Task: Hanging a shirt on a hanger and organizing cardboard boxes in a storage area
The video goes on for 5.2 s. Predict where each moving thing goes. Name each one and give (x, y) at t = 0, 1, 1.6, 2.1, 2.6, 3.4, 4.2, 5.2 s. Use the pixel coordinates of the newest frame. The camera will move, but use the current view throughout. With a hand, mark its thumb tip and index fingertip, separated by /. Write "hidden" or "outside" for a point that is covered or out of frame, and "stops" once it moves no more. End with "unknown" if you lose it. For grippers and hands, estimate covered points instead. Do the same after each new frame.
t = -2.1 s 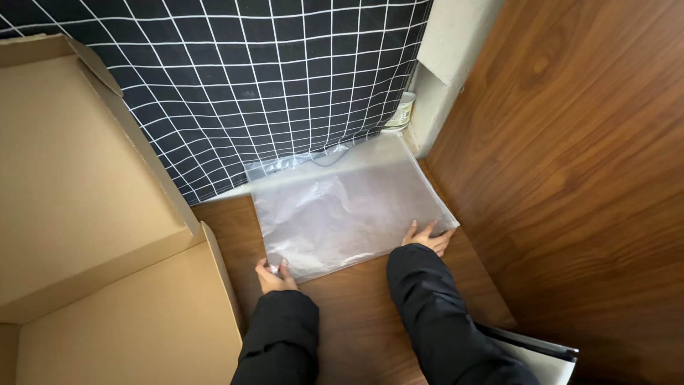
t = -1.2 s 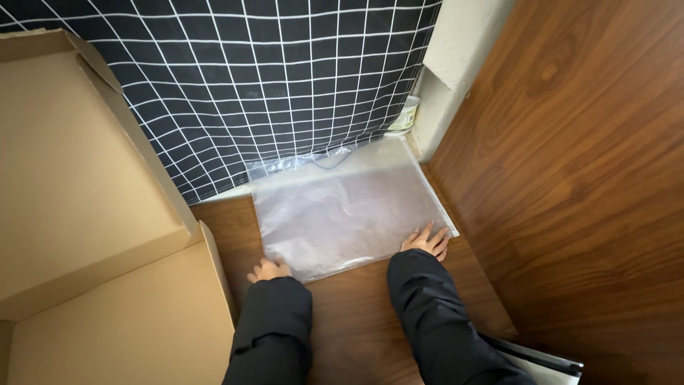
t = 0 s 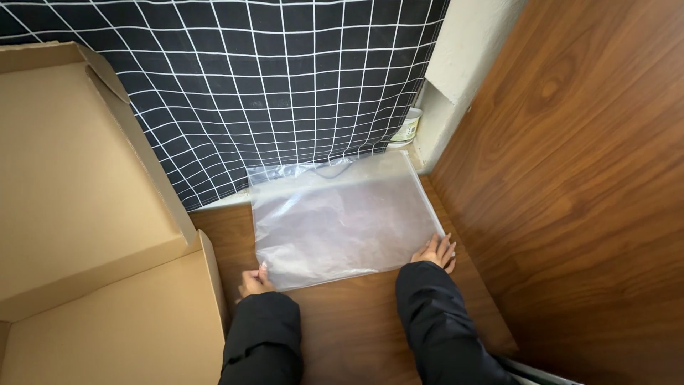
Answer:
clear plastic zip bag: (344, 222) (349, 215) (341, 216) (331, 216) (337, 212) (326, 225) (343, 223) (347, 212)
left hand: (265, 266)/(260, 276) (314, 258)/(305, 242) (288, 260)/(271, 246) (347, 238)/(329, 222) (286, 201)/(275, 189) (256, 204)/(244, 189) (314, 190)/(303, 172) (322, 236)/(306, 224)
right hand: (427, 242)/(434, 233) (414, 234)/(438, 229) (332, 240)/(329, 221) (393, 210)/(404, 196) (398, 211)/(409, 196) (369, 179)/(374, 163) (343, 180)/(343, 163) (359, 225)/(376, 208)

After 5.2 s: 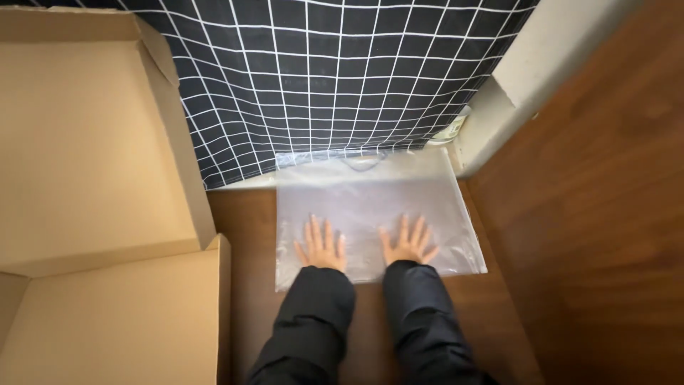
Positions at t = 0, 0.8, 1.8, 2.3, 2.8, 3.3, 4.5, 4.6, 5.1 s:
brown cardboard mailer box: (112, 262) (112, 262) (143, 262) (130, 269) (177, 302) (192, 332) (151, 337) (156, 331) (155, 341)
left hand: (343, 239)/(328, 223) (341, 286)/(333, 278) outside outside (17, 350)/(36, 344) outside outside outside outside
right hand: (383, 233)/(404, 219) (371, 290)/(367, 281) (207, 302)/(205, 320) (111, 302)/(124, 284) (166, 325)/(188, 308) (255, 331)/(265, 319) outside outside/(257, 384) outside

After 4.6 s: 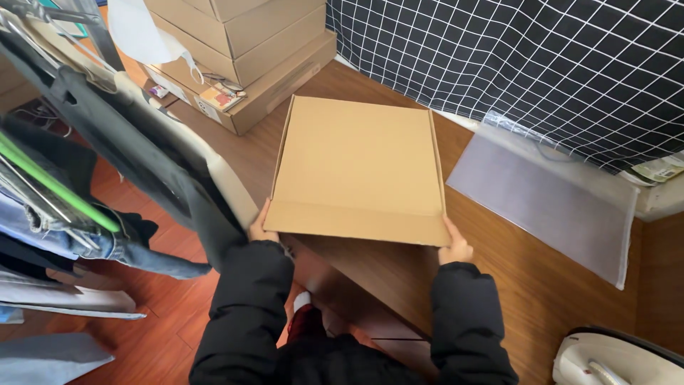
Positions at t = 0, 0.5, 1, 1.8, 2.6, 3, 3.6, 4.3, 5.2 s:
brown cardboard mailer box: (360, 169) (353, 175) (352, 174) (354, 175) (467, 184) outside outside hidden hidden
left hand: (271, 216)/(268, 199) (267, 245)/(265, 212) (268, 212)/(260, 203) (268, 202)/(262, 210) (331, 187)/(336, 196) (476, 235)/(479, 237) outside outside unknown
right hand: (447, 243)/(444, 212) (434, 254)/(438, 217) (396, 237)/(418, 208) (429, 217)/(438, 220) (520, 329)/(529, 315) outside outside unknown

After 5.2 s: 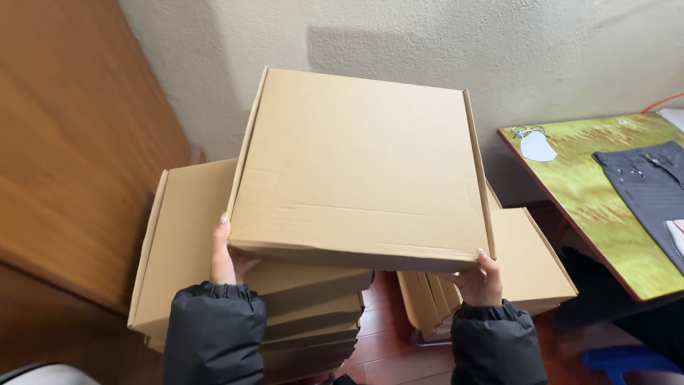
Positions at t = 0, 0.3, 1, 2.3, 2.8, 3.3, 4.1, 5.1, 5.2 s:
brown cardboard mailer box: (361, 171) (350, 105) (397, 53) (366, 32) (352, 51) (316, 90) (293, 155) (294, 134) (294, 134)
left hand: (225, 218)/(224, 214) (218, 213)/(224, 206) (256, 148)/(250, 155) (301, 157)/(297, 164) (273, 152)/(268, 154) (274, 145)/(269, 147) (279, 137)/(277, 144) stops
right hand: (486, 253)/(470, 236) (461, 226)/(445, 215) (444, 145)/(422, 150) (396, 118)/(395, 109) (373, 143)/(373, 133) (332, 177)/(341, 162) (311, 211)/(325, 205) (316, 191)/(312, 189) (315, 179)/(312, 178)

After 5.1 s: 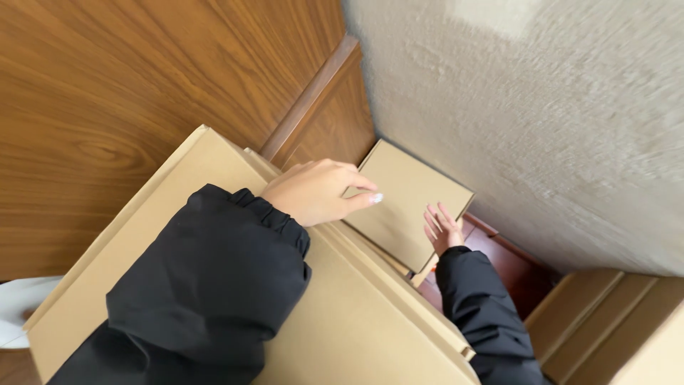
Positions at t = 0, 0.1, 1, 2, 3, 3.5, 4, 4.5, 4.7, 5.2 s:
brown cardboard mailer box: (278, 310) (278, 310) (278, 310) (277, 336) outside outside outside outside outside outside
left hand: (371, 195)/(372, 194) (367, 200)/(367, 197) (258, 278)/(266, 238) outside outside outside outside outside outside outside
right hand: (439, 216)/(441, 204) (447, 209)/(448, 197) outside/(499, 336) (400, 340)/(425, 289) outside outside outside outside outside outside

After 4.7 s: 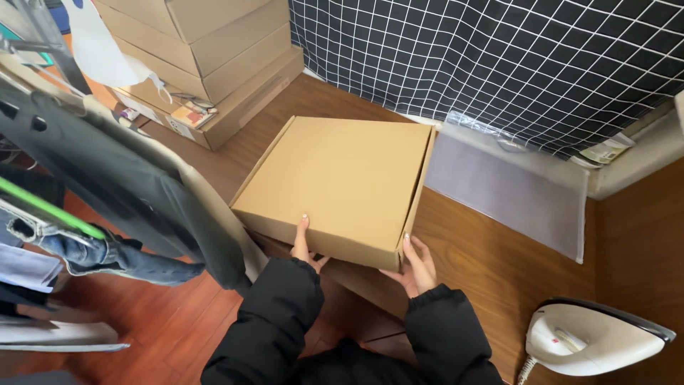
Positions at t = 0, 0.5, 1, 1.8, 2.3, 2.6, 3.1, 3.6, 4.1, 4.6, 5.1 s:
brown cardboard mailer box: (337, 185) (326, 183) (328, 177) (329, 170) (341, 139) (334, 120) stops
black garment in plastic bag: hidden hidden hidden (336, 184) (336, 184) (336, 184) (336, 184) (336, 184) (336, 184) (323, 178) (326, 172)
left hand: (309, 209)/(300, 237) (319, 221)/(313, 242) (321, 225)/(311, 236) (325, 136)/(325, 130) (290, 124)/(296, 130) (280, 138)/(285, 142) (286, 152)/(285, 163) (297, 178)/(292, 183) (297, 190)/(285, 182) (280, 205)/(266, 194) (286, 181)/(278, 178)
right hand: (406, 238)/(411, 237) (410, 232)/(406, 237) (409, 232)/(407, 238) (457, 180)/(451, 182) (468, 84)/(461, 83) (446, 94)/(442, 90) (401, 157)/(399, 180) (355, 214)/(368, 201) (357, 227)/(375, 201) (358, 229)/(378, 202) (364, 204)/(368, 211)

